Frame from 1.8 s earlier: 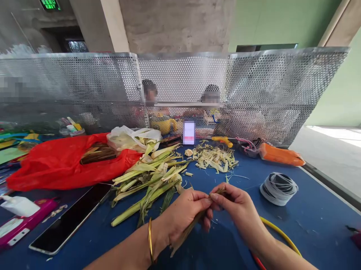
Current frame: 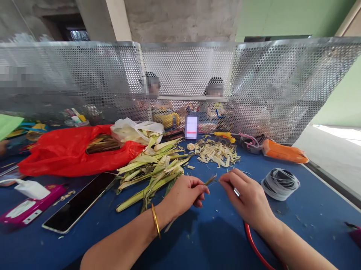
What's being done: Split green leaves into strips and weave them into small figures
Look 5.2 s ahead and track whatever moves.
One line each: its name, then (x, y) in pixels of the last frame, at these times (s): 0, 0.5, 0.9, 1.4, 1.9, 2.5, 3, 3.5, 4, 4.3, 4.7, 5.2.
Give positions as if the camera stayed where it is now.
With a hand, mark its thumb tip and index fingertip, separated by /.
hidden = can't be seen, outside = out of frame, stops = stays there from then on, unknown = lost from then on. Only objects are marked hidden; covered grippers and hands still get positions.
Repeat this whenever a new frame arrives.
bundle of green leaf strips: (192, 195) (191, 188) (188, 197) (188, 189) (187, 187) (191, 186) (191, 202) (193, 199) (194, 209) (200, 209) (197, 207) (197, 208)
thin white string: (216, 181) (209, 184) (208, 186) (207, 188) (201, 194) hidden hidden hidden hidden hidden (213, 180) (211, 181)
left hand: (208, 187)/(209, 194) (205, 179)/(207, 188) (208, 197)/(211, 204) (203, 181)/(206, 187) (202, 185)/(206, 190) (207, 181)/(208, 185) (206, 210)/(208, 218) (208, 183)/(208, 188) (215, 208)/(214, 214) (216, 185)/(214, 190) (206, 180)/(207, 182) (204, 181)/(206, 180)
right hand: (224, 182)/(219, 187) (211, 185)/(213, 193) (218, 187)/(213, 195) (213, 194)/(208, 199) (207, 206)/(204, 218) (218, 180)/(218, 183) (210, 196)/(216, 204) (213, 185)/(212, 192) (216, 188)/(219, 195) (220, 180)/(221, 185) (214, 180)/(216, 187) (216, 184)/(211, 176)

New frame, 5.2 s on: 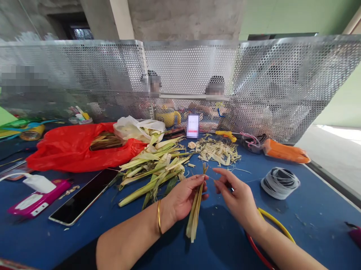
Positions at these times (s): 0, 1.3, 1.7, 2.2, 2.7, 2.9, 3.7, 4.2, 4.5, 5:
bundle of green leaf strips: (197, 204) (194, 221) (194, 221) (194, 221) (192, 228) (191, 227) (191, 227) (191, 226) (192, 222) (192, 221)
thin white string: (212, 178) (208, 193) (208, 187) (209, 190) (210, 193) (211, 193) (213, 194) (210, 191) (208, 196) (208, 192)
left hand: (204, 178)/(207, 178) (207, 192)/(208, 188) (206, 187)/(207, 191) (205, 187)/(206, 190) (211, 191)/(209, 194) (210, 196)/(210, 200) (215, 195)/(213, 199) (212, 190)/(210, 192) (211, 192)/(208, 190) (211, 192)/(207, 189)
right hand: (217, 182)/(211, 173) (208, 191)/(211, 199) (211, 190)/(205, 185) (212, 195)/(204, 193) (212, 193)/(206, 185) (211, 192)/(206, 187) (215, 179)/(212, 178) (213, 189)/(213, 194) (211, 198)/(212, 202) (211, 192)/(212, 196)

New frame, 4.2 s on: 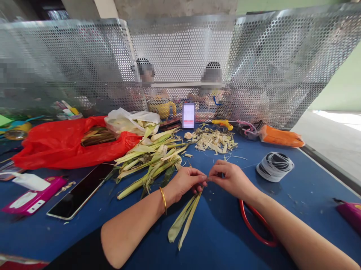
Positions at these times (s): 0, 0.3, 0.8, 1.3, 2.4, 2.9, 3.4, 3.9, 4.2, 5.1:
bundle of green leaf strips: (189, 211) (190, 208) (190, 207) (188, 203) (189, 203) (190, 202) (188, 201) (197, 202) (194, 206) (191, 212)
left hand: (209, 177)/(207, 180) (207, 180)/(205, 178) (208, 180)/(204, 177) (206, 178)/(207, 177) (202, 174)/(205, 176) (204, 172)/(207, 175) (194, 173)/(195, 176) (202, 164)/(200, 170) (202, 171)/(200, 175) (206, 178)/(205, 183)
right hand: (209, 177)/(210, 181) (208, 185)/(209, 189) (208, 180)/(208, 183) (208, 178)/(204, 170) (204, 177)/(200, 177) (206, 171)/(207, 174) (208, 173)/(211, 180) (206, 171)/(209, 176) (205, 176)/(210, 182) (206, 175)/(206, 179)

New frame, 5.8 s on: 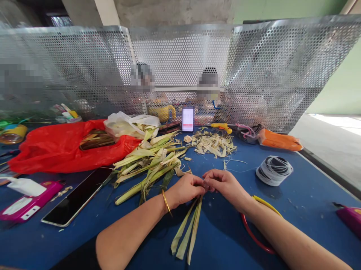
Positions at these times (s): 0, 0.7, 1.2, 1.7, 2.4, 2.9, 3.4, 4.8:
bundle of green leaf strips: (192, 223) (191, 221) (192, 215) (192, 213) (187, 208) (185, 212) (186, 210) (189, 205)
thin white string: (204, 183) (204, 183) (205, 182) (207, 189) hidden hidden hidden (207, 175)
left hand: (207, 191)/(212, 195) (207, 179)/(204, 187) (207, 178)/(205, 180) (209, 184)/(206, 183) (202, 185)/(205, 184) (198, 182)/(204, 182) (199, 177)/(201, 180) (201, 174)/(202, 179)
right hand: (203, 181)/(205, 184) (206, 180)/(207, 185) (207, 180)/(209, 187) (210, 178)/(203, 168) (209, 185)/(201, 180) (208, 186)/(201, 182) (206, 183)/(199, 177) (208, 171)/(208, 178)

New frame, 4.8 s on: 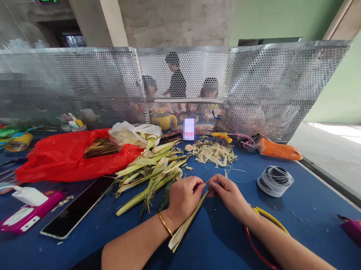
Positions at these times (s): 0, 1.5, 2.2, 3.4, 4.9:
bundle of green leaf strips: (191, 217) (201, 211) (197, 214) (203, 217) (183, 195)
scissors with red and yellow handles: (252, 220) (252, 220) (252, 220) (252, 220) (248, 212)
thin white string: (208, 184) (208, 180) (206, 186) (210, 184) (197, 183)
left hand: (203, 184)/(203, 189) (202, 181)/(197, 183) (200, 176)/(198, 181) (211, 185)/(207, 183) (203, 176)/(197, 181)
right hand: (209, 181)/(209, 188) (218, 173)/(221, 178) (214, 180)/(216, 185) (207, 182)/(208, 188) (272, 238)/(253, 214)

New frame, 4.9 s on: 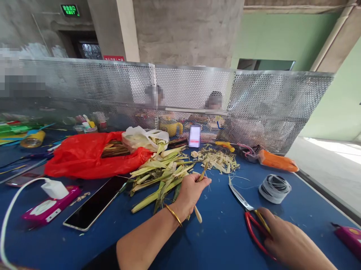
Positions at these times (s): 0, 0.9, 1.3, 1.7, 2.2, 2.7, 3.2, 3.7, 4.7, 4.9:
bundle of green leaf strips: (195, 195) (192, 189) (194, 190) (193, 189) (197, 193) (195, 199) (196, 198) (205, 207) (216, 171) (215, 171)
scissors with red and yellow handles: (252, 214) (240, 216) (234, 215) (235, 218) (235, 214) (251, 211) (247, 206) stops
left hand: (212, 179)/(207, 183) (206, 175)/(205, 179) (204, 177)/(204, 186) (203, 177)/(203, 184) (204, 183)/(204, 190) (216, 185)/(208, 187) (206, 174)/(209, 183) unknown
right hand: (273, 240)/(255, 218) (251, 207)/(226, 216) (234, 203)/(213, 214) (235, 208)/(213, 218) (229, 200)/(211, 210) (253, 213)/(253, 214) (213, 177)/(213, 184) (210, 195)/(203, 193) (218, 177)/(221, 186) (215, 183)/(225, 191)

